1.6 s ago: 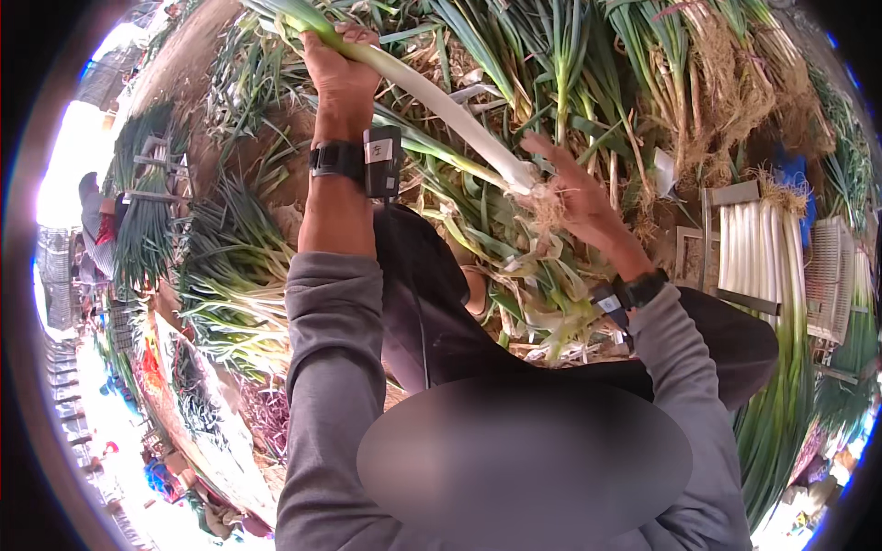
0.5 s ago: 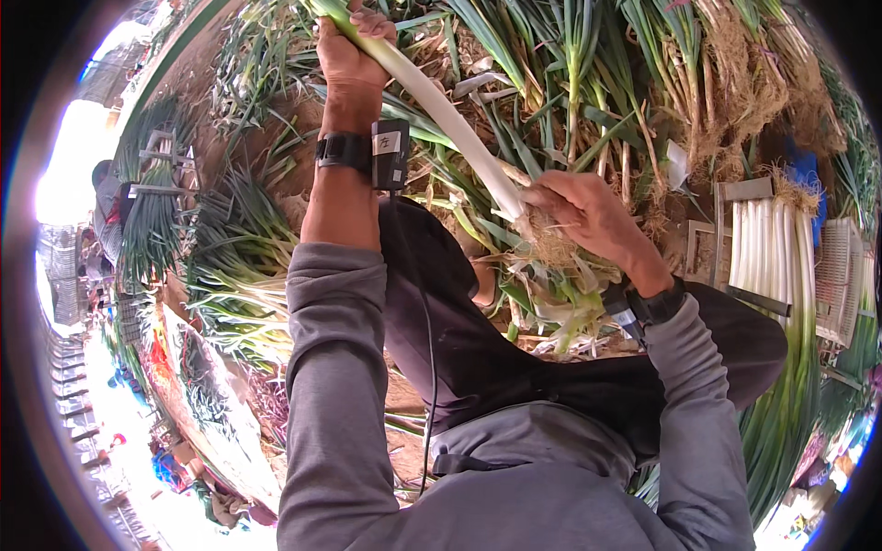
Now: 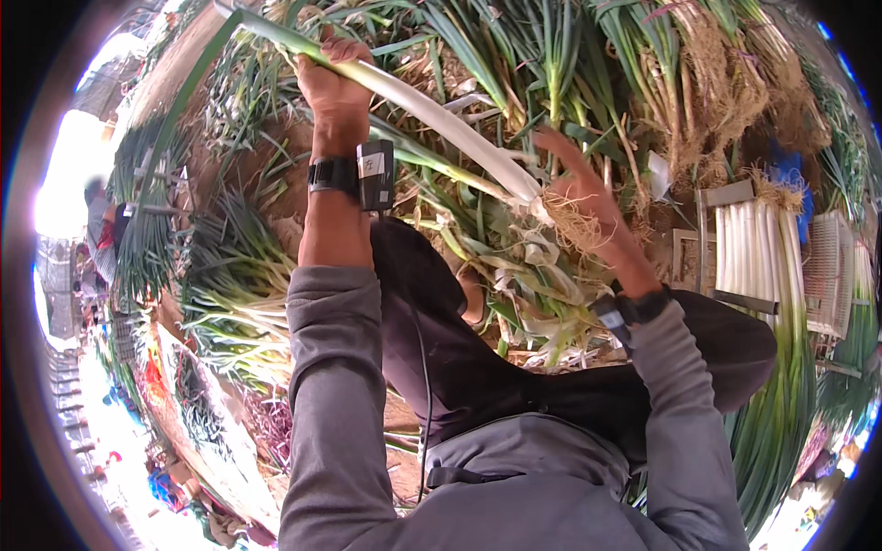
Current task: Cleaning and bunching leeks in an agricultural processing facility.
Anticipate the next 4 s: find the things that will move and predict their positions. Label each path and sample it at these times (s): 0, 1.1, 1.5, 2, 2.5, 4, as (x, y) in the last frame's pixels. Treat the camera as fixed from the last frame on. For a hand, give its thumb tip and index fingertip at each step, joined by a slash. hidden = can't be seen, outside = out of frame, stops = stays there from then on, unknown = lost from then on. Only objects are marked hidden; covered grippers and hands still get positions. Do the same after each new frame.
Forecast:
long leek with white stalk: (386, 85) (380, 78) (360, 73) (492, 73) (490, 85) (504, 103)
left hand: (295, 47)/(330, 25) (320, 46)/(303, 57) (320, 45)/(323, 49) (499, 40)/(498, 26) (501, 41)/(502, 31) (514, 42)/(510, 39)
right hand: (542, 204)/(549, 141) (530, 195)/(527, 170) (625, 180)/(617, 180) (550, 38)/(549, 5) (724, 38)/(708, 28) (530, 69)/(529, 71)

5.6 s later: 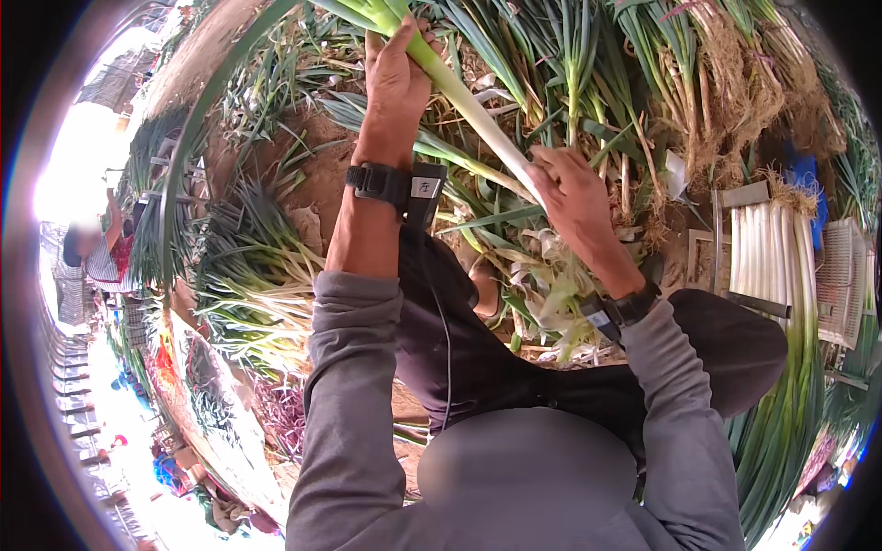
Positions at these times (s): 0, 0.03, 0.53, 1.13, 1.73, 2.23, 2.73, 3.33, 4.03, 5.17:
long leek with white stalk: (444, 79) (445, 78) (447, 84) (460, 96) (462, 83) (421, 74) (417, 72) (417, 71) (420, 77) (404, 97)
left hand: (408, 22)/(397, 12) (413, 24)/(399, 13) (427, 38)/(422, 37) (446, 29)/(427, 22) (439, 33)/(434, 30) (378, 24)/(370, 25) (370, 32)/(374, 34) (365, 38)/(365, 41) (352, 35)/(361, 37) (316, 49)/(333, 46)
right hand: (534, 178)/(541, 163) (528, 171)/(535, 156) (518, 162)/(528, 158) (514, 186)/(520, 179) (510, 185)/(520, 178) (562, 260)/(567, 252) (557, 188)/(563, 179) (564, 184)/(572, 179) (568, 189)/(573, 201) (566, 198)/(564, 220)

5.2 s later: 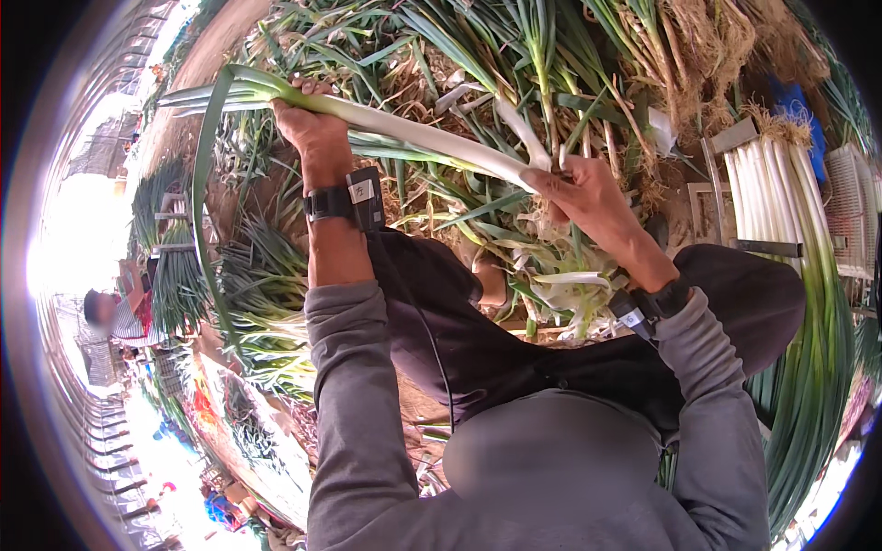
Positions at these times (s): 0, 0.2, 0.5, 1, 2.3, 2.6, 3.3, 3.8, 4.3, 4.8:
long leek with white stalk: (358, 114) (351, 119) (356, 120) (359, 119) (323, 128) (342, 117) (550, 49) hidden (824, 292) (822, 275)
left hand: (275, 89)/(290, 82) (262, 96)/(282, 83) (260, 90)/(284, 72) (268, 84)/(304, 73) (252, 90)/(263, 76) (238, 102)/(260, 78) (415, 52)/(462, 40) (560, 58)/(579, 71) (667, 124)/(658, 127) (799, 189)/(799, 176)
right hand: (530, 174)/(538, 196) (528, 184)/(534, 203) (529, 204)/(532, 212) (536, 214)/(534, 218) (518, 213)/(510, 224) (520, 261)/(526, 262) (495, 57)/(482, 51) unknown

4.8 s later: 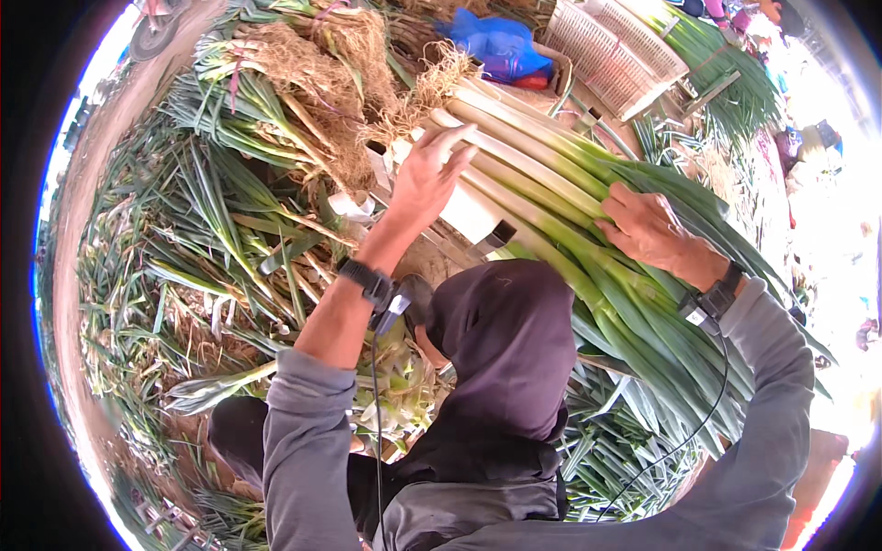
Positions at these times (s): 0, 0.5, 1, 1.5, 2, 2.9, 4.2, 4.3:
long leek with white stalk: (579, 200) (568, 199) (548, 174) hidden hidden hidden hidden hidden
thick leek with green leaves: (248, 377) (248, 377) (248, 377) (248, 377) (211, 384) (167, 385) (173, 404) (174, 402)
left hand: (470, 151)/(466, 132) (490, 170)/(489, 142) (220, 293)/(230, 276) (137, 428)/(138, 413) (144, 454)/(142, 440) (131, 397)/(128, 380) (118, 432)/(118, 396) (119, 430)/(118, 394)
right hand: (603, 225)/(616, 216) (601, 222)/(610, 218) (576, 183)/(575, 164) (260, 347)/(263, 342) (261, 359)/(264, 348) (265, 403)/(259, 384) (211, 374)/(214, 351) (198, 388)/(200, 364)

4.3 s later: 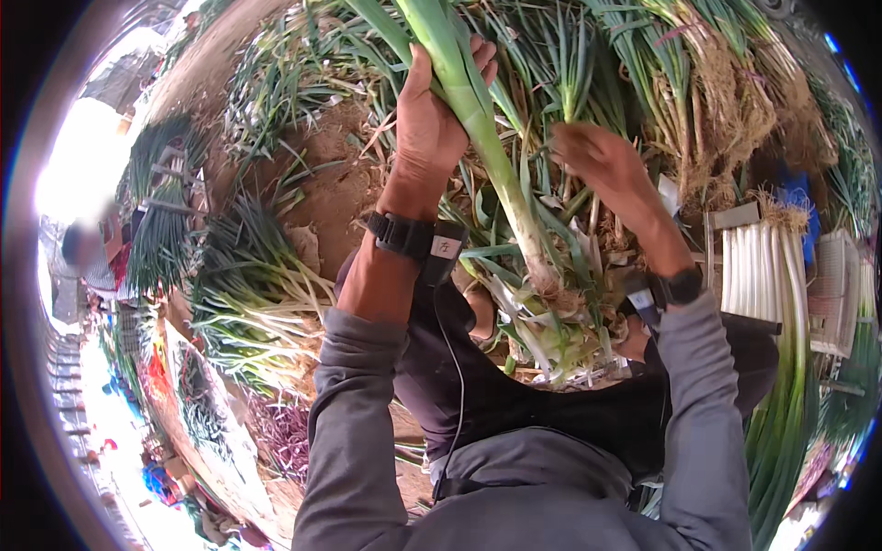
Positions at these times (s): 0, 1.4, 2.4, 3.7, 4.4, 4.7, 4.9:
thick leek with green leaves: (477, 121) (455, 136) (427, 131) (457, 140) (442, 141) (435, 135) (412, 132)
left hand: (409, 44)/(460, 36) (379, 41)/(417, 40) (334, 59)/(379, 34) (373, 57)/(432, 34) (348, 55)/(400, 19) (346, 46)/(386, 34) (298, 78)/(343, 71)
right hand: (568, 156)/(564, 144) (549, 182)/(546, 176) (489, 195)/(486, 180) (496, 183)/(487, 204) (557, 280)/(562, 279) (565, 280)/(565, 270) (564, 256)/(560, 227)

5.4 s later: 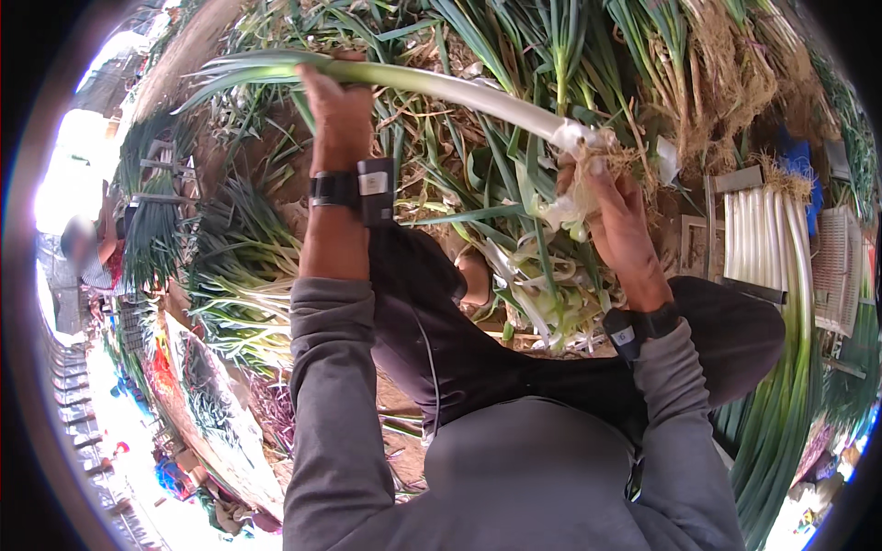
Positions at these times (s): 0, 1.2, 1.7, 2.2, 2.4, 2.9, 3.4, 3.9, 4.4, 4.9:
thick leek with green leaves: (400, 79) (331, 99) (342, 91) (349, 90) (361, 96) (382, 90) (355, 80) (378, 70) (405, 70) (394, 73)
left hand: (300, 67)/(327, 58) (259, 90)/(277, 92) (264, 70)/(295, 63) (287, 65)/(316, 60) (316, 64)/(342, 65) (348, 44)/(366, 52) (304, 45)/(319, 55) (326, 23)/(306, 31) (356, 2)/(341, 4) (328, 23)/(334, 31)
right hand: (582, 173)/(552, 164) (636, 247)/(629, 268) (583, 142)/(578, 138) (498, 172)/(488, 154) (487, 201)/(495, 191) (503, 234)/(505, 231) (626, 258)/(616, 262) (486, 179)/(504, 181) (490, 144)/(497, 144) (600, 150)/(578, 168)

